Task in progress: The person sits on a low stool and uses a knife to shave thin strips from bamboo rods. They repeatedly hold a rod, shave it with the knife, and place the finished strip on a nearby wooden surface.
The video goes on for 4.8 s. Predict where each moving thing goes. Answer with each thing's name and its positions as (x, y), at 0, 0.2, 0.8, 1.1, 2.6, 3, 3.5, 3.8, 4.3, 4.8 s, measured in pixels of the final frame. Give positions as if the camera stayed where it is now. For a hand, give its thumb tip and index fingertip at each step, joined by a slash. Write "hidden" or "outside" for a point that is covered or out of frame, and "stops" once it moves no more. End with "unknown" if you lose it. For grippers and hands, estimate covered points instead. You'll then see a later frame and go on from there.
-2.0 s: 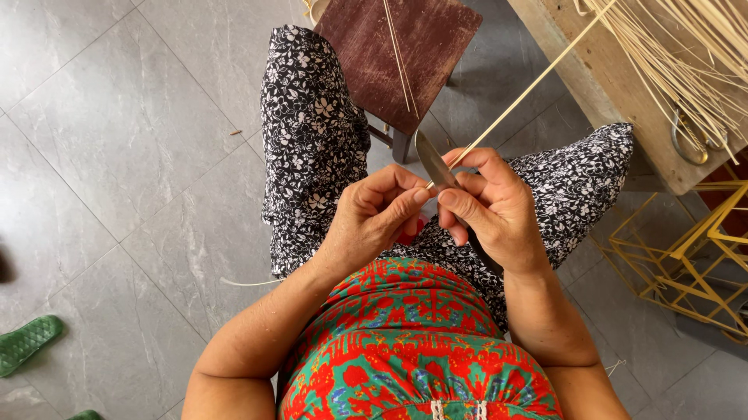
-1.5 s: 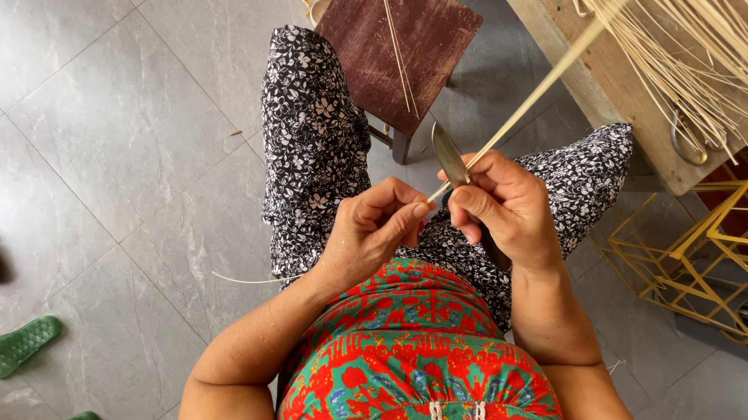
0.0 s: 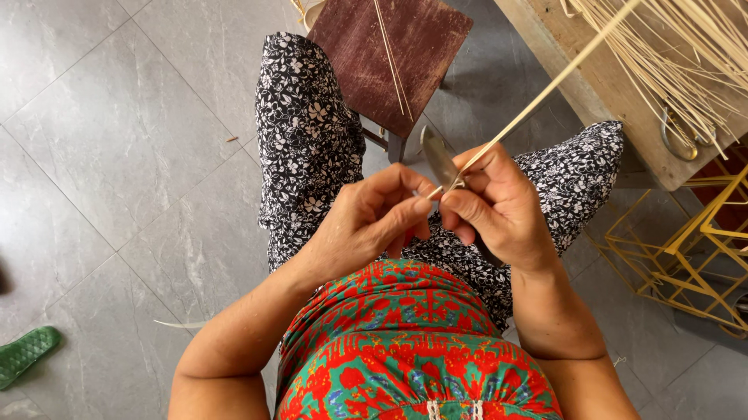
knife with black and red handle: (456, 189) (462, 186) (468, 185) (517, 164) (518, 158) (511, 158) (544, 155) (597, 145) (631, 168) (609, 183)
thin bamboo strip: (456, 178) (462, 172) (458, 176) (471, 176) (464, 176) (479, 158) (452, 177) (429, 193) (419, 178) (465, 175)
thin curled bamboo shaving: hidden hidden hidden (484, 179) (448, 213) (451, 225) (447, 181) (444, 188) (446, 148) (573, 198)
left hand: (424, 202)/(431, 201) (432, 188)/(435, 193) (416, 207)/(419, 205) (409, 219)/(411, 221) (451, 190)/(456, 165) (481, 165)/(478, 180) (450, 183)/(449, 188) (437, 195)/(437, 201) (435, 179)/(431, 185) (491, 174)/(502, 163)
right hand: (451, 192)/(453, 172) (459, 189)/(459, 165) (464, 186)/(461, 162) (509, 154)/(505, 148) (512, 152)/(516, 131) (501, 155)/(506, 139) (541, 140)/(533, 132) (599, 124)/(590, 118) (636, 143)/(637, 123) (593, 152)/(596, 161)

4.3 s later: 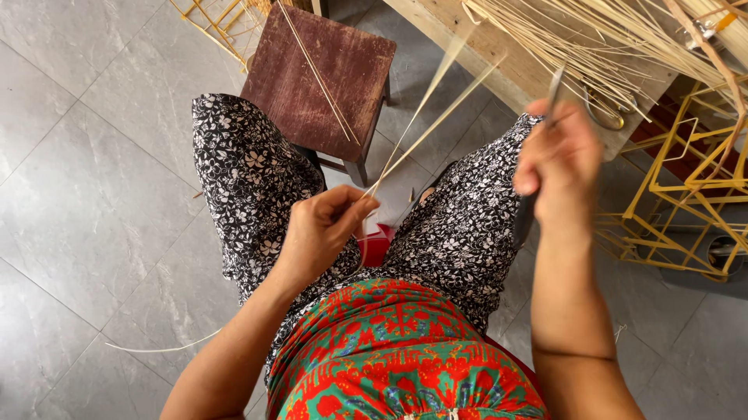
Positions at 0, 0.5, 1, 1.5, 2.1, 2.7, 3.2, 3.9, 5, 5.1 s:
knife with black and red handle: (539, 157) (530, 173) (527, 190) (525, 206) (473, 205) (420, 205) (389, 164) (698, 166) (400, 95) (372, 62)
thin bamboo strip: (356, 204) (399, 193) (338, 179) (327, 160) (371, 145) (326, 183) (341, 198) (285, 197) (339, 16) (335, 18)
thin curled bamboo shaving: (392, 166) (509, 184) (642, 204) (518, 294) stops
left hand: (370, 203)/(370, 209) (421, 187)/(432, 174) (366, 170)/(388, 151) (421, 199)/(426, 192) (229, 180)/(228, 173) (309, 201)/(316, 202) (333, 212)/(333, 211) (241, 224)/(246, 212) unknown
right hand: (535, 135)/(534, 116) (509, 147)/(513, 155) (701, 231)/(704, 225) (493, 201)/(491, 190) (649, 181)/(645, 181) (421, 211)/(431, 152) (392, 172)/(377, 142) (643, 151)/(667, 139) (373, 103)/(370, 100) (341, 56)/(340, 55)

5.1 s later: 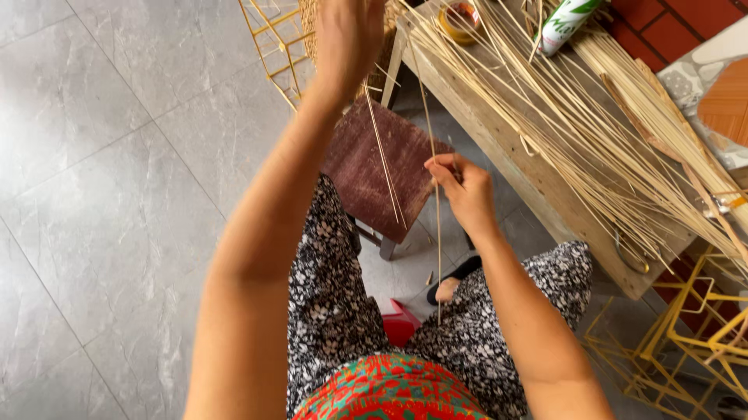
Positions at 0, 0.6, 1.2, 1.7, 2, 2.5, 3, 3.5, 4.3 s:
knife with black and red handle: (457, 177) (401, 131) (502, 187) (577, 134) (579, 124) (655, 70) (567, 152) (528, 240) hidden
thin bamboo strip: (430, 134) (394, 123) (398, 147) stops
long bamboo strip with frayed end: hidden hidden hidden hidden hidden (614, 63) (455, 42) (357, 124) (386, 120)
right hand: (432, 167)/(430, 165) (391, 129)/(395, 134) (500, 119)/(490, 124) (569, 118)/(579, 112) (575, 107)/(580, 108) (638, 66)/(638, 64) (540, 114)/(549, 108) (510, 244)/(506, 243) (542, 279)/(540, 282)

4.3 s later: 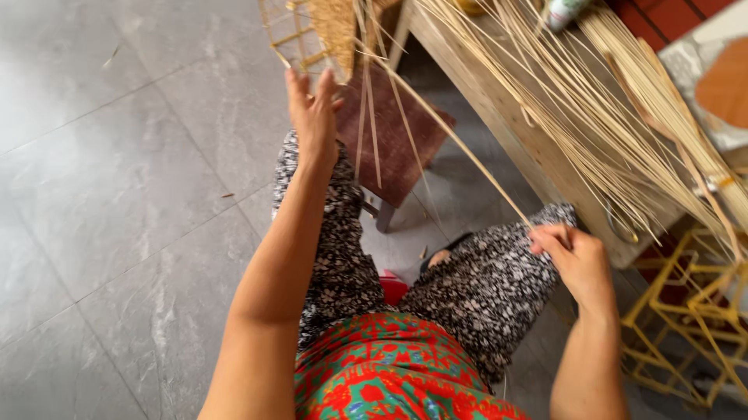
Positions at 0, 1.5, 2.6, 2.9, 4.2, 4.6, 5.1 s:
knife with black and red handle: hidden (545, 235) (513, 263) (510, 263) (511, 263) (502, 258) (515, 252)
long bamboo strip with frayed end: (392, 72) (383, 258) (345, 266) (342, 269) (340, 265) (343, 264) (360, 251)
left hand: (330, 74)/(299, 55) (433, 253)/(443, 246) (486, 236)/(497, 217) (487, 237)/(498, 218) (483, 235)/(502, 217) (486, 230)/(497, 216) (458, 228)/(480, 213)
right hand: (537, 233)/(534, 237) (569, 242)/(549, 188) (538, 263)/(520, 214) (535, 267)/(519, 214) (535, 266)/(524, 219) (524, 257)/(513, 215) (540, 248)/(520, 204)

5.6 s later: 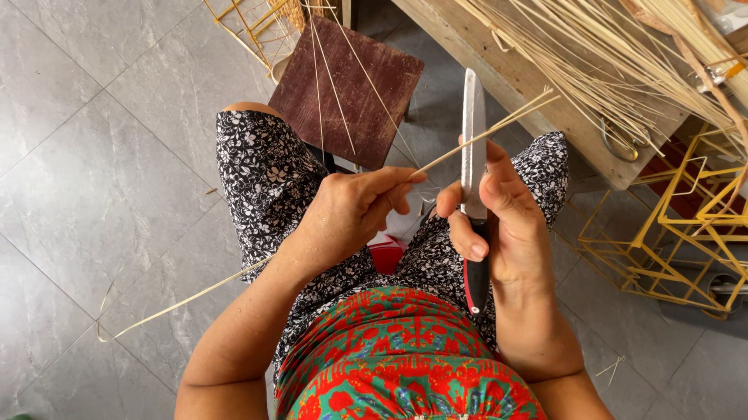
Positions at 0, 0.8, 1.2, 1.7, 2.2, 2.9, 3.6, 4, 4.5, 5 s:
knife with black and red handle: (473, 196) (436, 212) (447, 200) (442, 206) (446, 201) (449, 198) (451, 194) (443, 200) (439, 198) (432, 199)
long bamboo strip with frayed end: (333, 218) (380, 192) (407, 168) (405, 173) (408, 168) (414, 167) stops
left hand: (399, 190)/(421, 168) (408, 189)/(417, 177) (389, 187)/(412, 170) (406, 183)/(418, 166) (403, 182)/(423, 159) (400, 183)/(422, 165) (401, 180)/(416, 171) (418, 178)/(423, 163) (401, 185)/(417, 167) (413, 182)/(418, 169)
right hand: (499, 179)/(471, 142) (453, 193)/(434, 166) (467, 187)/(443, 154) (459, 188)/(436, 157) (463, 187)/(439, 162) (467, 186)/(444, 149) (470, 175)/(448, 147) (458, 179)/(434, 157) (457, 178)/(435, 152) (446, 181)/(428, 163)

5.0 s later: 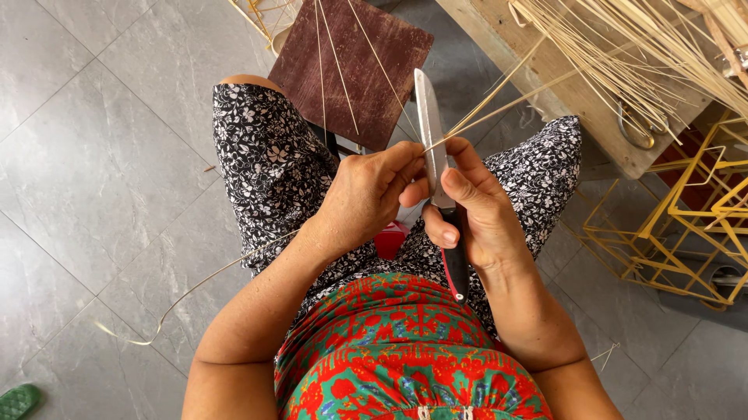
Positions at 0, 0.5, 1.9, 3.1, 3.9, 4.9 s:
knife with black and red handle: (439, 187) (457, 180) (442, 186) (453, 180) (455, 185) (453, 190)
long bamboo strip with frayed end: (425, 150) (425, 151) (435, 149) (449, 141) (461, 135) (467, 117)
left hand: (420, 168)/(426, 154) (407, 169)/(419, 160) (408, 177)/(418, 157) (402, 184)/(418, 160) (418, 182)/(423, 162) (418, 174)/(430, 152)
right hand: (456, 168)/(436, 147) (476, 165)/(458, 133) (460, 163)/(444, 142) (466, 160)/(448, 142) (470, 164)/(451, 143) (471, 169)/(440, 154)

